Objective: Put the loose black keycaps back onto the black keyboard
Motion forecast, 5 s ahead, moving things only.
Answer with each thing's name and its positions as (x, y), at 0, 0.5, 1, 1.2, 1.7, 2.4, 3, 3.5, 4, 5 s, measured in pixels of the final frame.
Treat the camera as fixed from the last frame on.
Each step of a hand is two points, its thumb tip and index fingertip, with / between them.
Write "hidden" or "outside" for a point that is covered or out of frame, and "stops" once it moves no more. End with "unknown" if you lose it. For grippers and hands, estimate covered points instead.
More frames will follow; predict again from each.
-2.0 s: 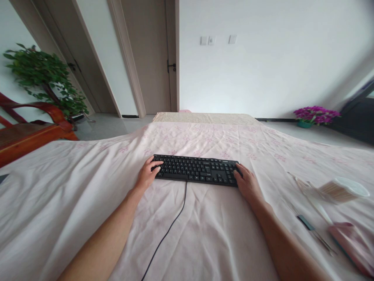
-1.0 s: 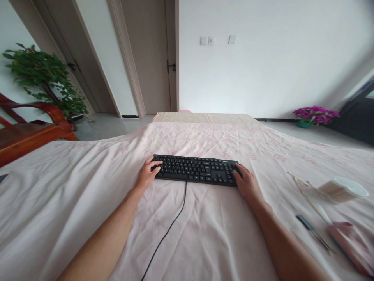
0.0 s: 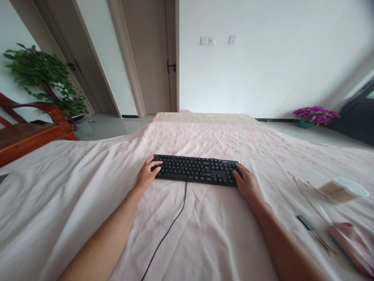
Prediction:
black wired keyboard: (196, 169) (196, 169) (196, 169) (196, 169) (196, 169) (195, 170) (199, 171) (211, 159) (218, 159) (213, 165)
left hand: (159, 167)/(161, 162) (159, 167)/(162, 162) (158, 168)/(162, 162) (157, 168)/(162, 163) (157, 167)/(162, 162) (156, 164)/(156, 155) (150, 148)/(156, 154) (164, 136)/(171, 142) (184, 132)/(191, 143) (186, 150)/(195, 158)
right hand: (235, 171)/(236, 164) (235, 171)/(236, 164) (235, 171)/(235, 164) (235, 171)/(235, 164) (235, 171)/(236, 164) (235, 171)/(236, 163) (252, 166)/(254, 158) (276, 157)/(266, 155) (254, 150)/(235, 145) (237, 162)/(214, 153)

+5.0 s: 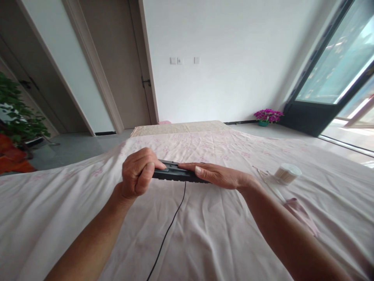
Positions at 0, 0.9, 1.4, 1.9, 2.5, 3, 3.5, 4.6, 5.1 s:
black wired keyboard: (180, 173) (179, 169) (177, 170) (176, 171) (180, 183) (180, 182) (179, 181) (178, 188) (181, 188)
left hand: (153, 164)/(163, 169) (136, 154)/(143, 159) (142, 164)/(142, 166) (138, 166)/(140, 163) (140, 180)/(139, 173) (150, 199)/(146, 180) (131, 188)/(131, 177) (129, 188)/(130, 179) (139, 190)/(137, 180)
right hand: (198, 166)/(183, 161) (220, 168)/(212, 177) outside (218, 164)/(220, 161) (223, 178)/(225, 173) (220, 179)/(223, 172) (225, 176)/(227, 169) (226, 176)/(223, 173) (220, 178)/(221, 171)

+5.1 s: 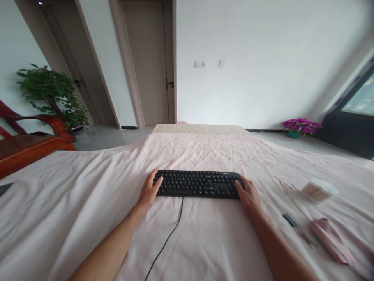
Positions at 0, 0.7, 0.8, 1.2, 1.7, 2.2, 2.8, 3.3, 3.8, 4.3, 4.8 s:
wire keycap puller with black handle: (295, 226) (295, 226) (295, 226) (295, 226) (295, 226) (271, 207) (240, 183) (213, 182) (186, 167) (163, 164) (156, 165)
left hand: (161, 178)/(159, 169) (151, 175)/(152, 168) (151, 175)/(152, 168) (160, 181)/(159, 173) (159, 183)/(160, 176) (158, 182)/(161, 176) (158, 182)/(161, 176) (159, 182)/(161, 177) (154, 181)/(158, 175) (151, 167)/(154, 166) (152, 170)/(156, 169)
right hand: (237, 182)/(239, 175) (238, 183)/(240, 176) (238, 183)/(240, 176) (240, 186)/(239, 178) (249, 187)/(247, 179) (277, 208)/(269, 201) (236, 183)/(232, 183) (210, 184)/(207, 177) (190, 158)/(188, 161) (163, 158)/(165, 159) (155, 160)/(156, 161)

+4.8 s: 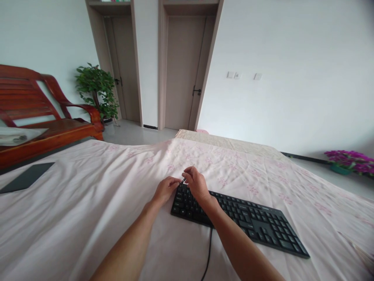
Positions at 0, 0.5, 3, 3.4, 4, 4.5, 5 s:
wire keycap puller with black handle: (185, 180) (183, 180) (259, 269) stops
white-handled brush with blue bristles: hidden hidden hidden (348, 247) (214, 190) (234, 183) (239, 201)

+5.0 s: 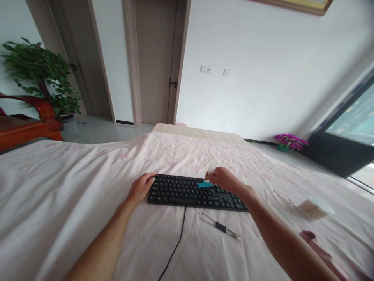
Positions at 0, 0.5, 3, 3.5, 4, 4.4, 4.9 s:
white-handled brush with blue bristles: (207, 180) (180, 178) hidden (240, 190) (205, 179) (176, 170) (166, 189)
right hand: (208, 178)/(212, 183) (182, 177)/(180, 178) unknown

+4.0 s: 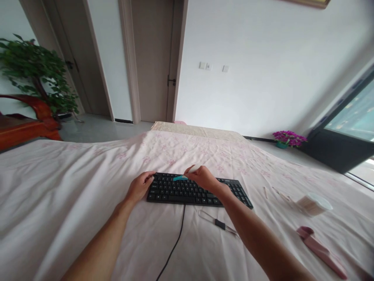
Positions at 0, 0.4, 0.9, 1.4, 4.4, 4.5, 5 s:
white-handled brush with blue bristles: (205, 177) (174, 168) (165, 188) (178, 187) hidden (241, 185) (235, 185)

